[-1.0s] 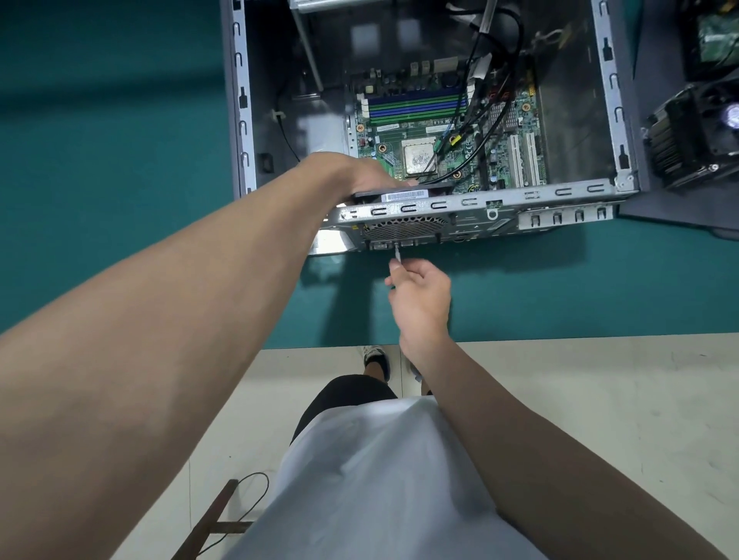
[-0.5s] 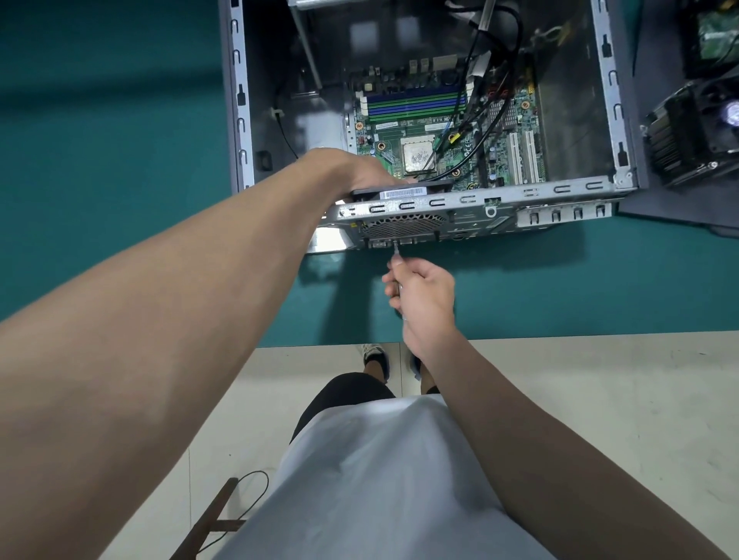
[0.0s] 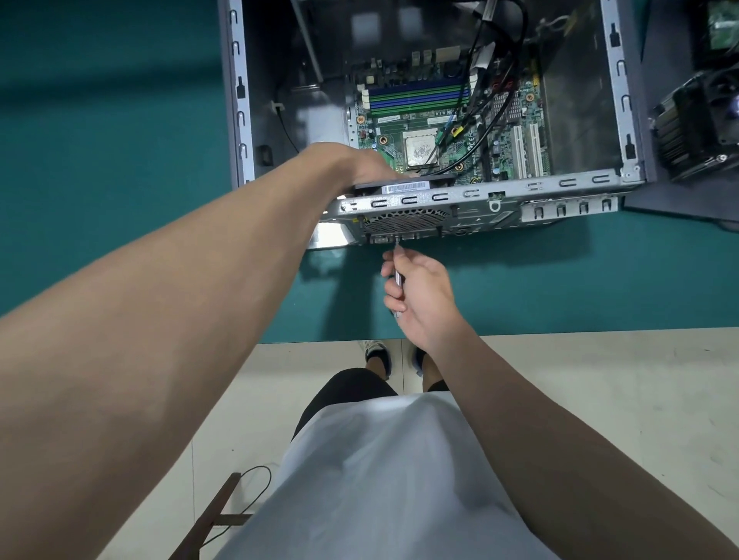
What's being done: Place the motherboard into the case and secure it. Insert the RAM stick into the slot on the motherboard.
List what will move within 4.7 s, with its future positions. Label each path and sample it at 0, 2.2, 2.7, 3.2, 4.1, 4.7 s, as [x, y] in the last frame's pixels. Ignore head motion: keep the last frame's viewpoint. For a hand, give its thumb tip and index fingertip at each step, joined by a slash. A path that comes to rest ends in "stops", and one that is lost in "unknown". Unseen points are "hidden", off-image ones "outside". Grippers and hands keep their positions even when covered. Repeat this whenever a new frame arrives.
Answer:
slim silver screwdriver: [398, 277] [400, 282] [400, 261] [404, 277] [428, 295] [606, 235]
right hand: [393, 253]/[386, 261] [391, 251]/[385, 262] [397, 250]/[387, 266] [394, 261]/[392, 259] [424, 275]/[411, 270] [603, 219]/[592, 220]

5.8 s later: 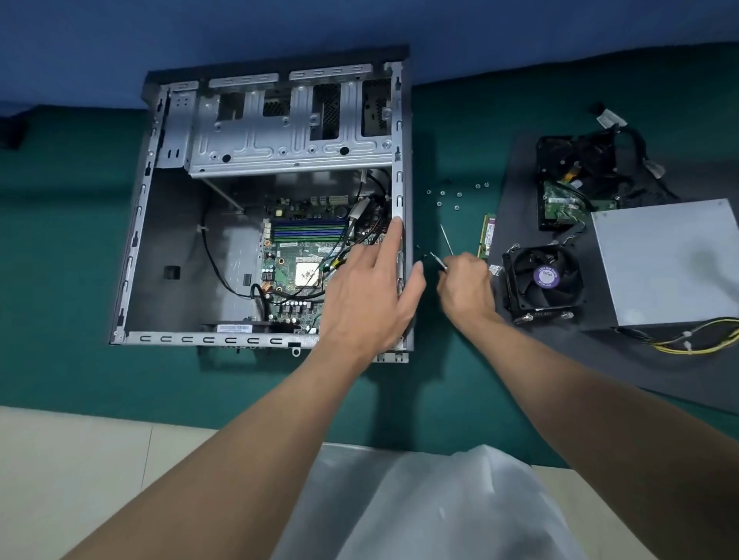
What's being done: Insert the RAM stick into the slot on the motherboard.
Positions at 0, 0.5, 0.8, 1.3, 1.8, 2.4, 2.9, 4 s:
slim silver screwdriver: [442, 264] [440, 254] [463, 231] [356, 239] [279, 212] [287, 205] hidden hidden
small metal screw: hidden hidden [434, 227] [334, 202] [225, 224] [227, 234] hidden hidden
left hand: [416, 262]/[391, 217] [414, 265]/[391, 220] [420, 268]/[401, 222] [328, 212]/[336, 198] [222, 221]/[226, 218] [229, 233]/[227, 231] [246, 208]/[252, 200] [256, 215]/[251, 209]
right hand: [453, 274]/[450, 273] [439, 258]/[445, 264] [433, 225]/[436, 240] [328, 211]/[326, 214] [260, 208]/[262, 232] [286, 212]/[300, 227] [272, 208]/[285, 212] [307, 197]/[321, 212]

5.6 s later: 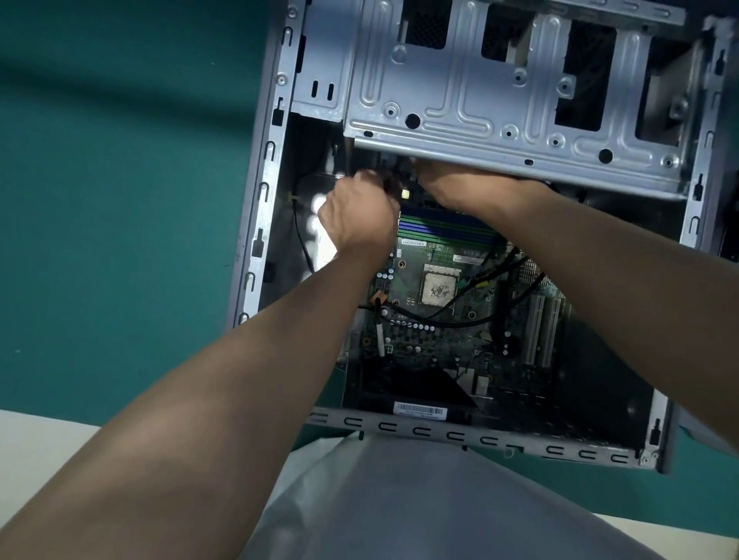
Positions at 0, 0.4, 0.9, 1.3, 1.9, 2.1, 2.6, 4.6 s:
left hand: [370, 191]/[372, 191] [372, 194]/[369, 193] [410, 227]/[387, 206] [406, 282]/[407, 225] [405, 306]/[404, 252] [402, 307]/[404, 254] [394, 304]/[402, 251] [402, 308]/[400, 258]

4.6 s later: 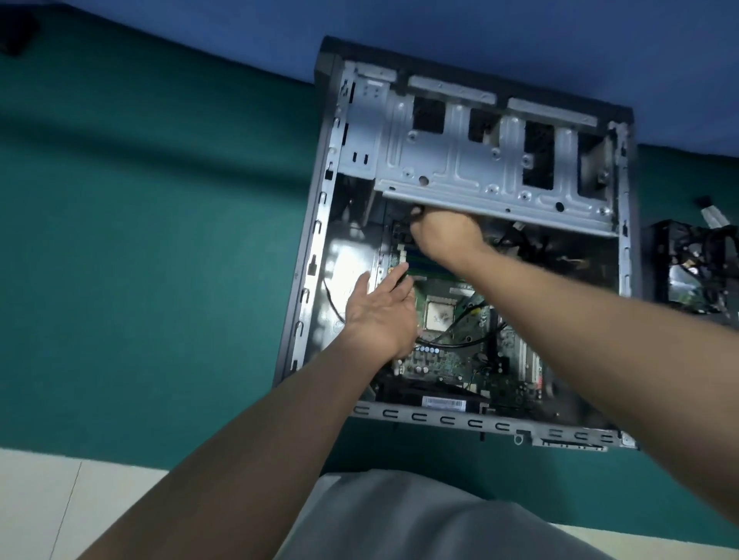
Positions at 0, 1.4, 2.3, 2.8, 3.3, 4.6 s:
slim silver screwdriver: hidden [597, 334] outside [565, 287] [503, 260] hidden
small metal screw: hidden hidden [712, 291] [552, 290] [463, 271] [472, 244]
left hand: [414, 327]/[409, 285] [495, 352]/[465, 289] [665, 284]/[666, 285] [554, 293]/[565, 289] [458, 271]/[467, 266] [469, 234]/[479, 233]
right hand: [417, 213]/[420, 231] [591, 340]/[586, 341] [710, 286]/[718, 294] [542, 290]/[556, 297] [506, 266]/[492, 248] [529, 317]/[529, 304]

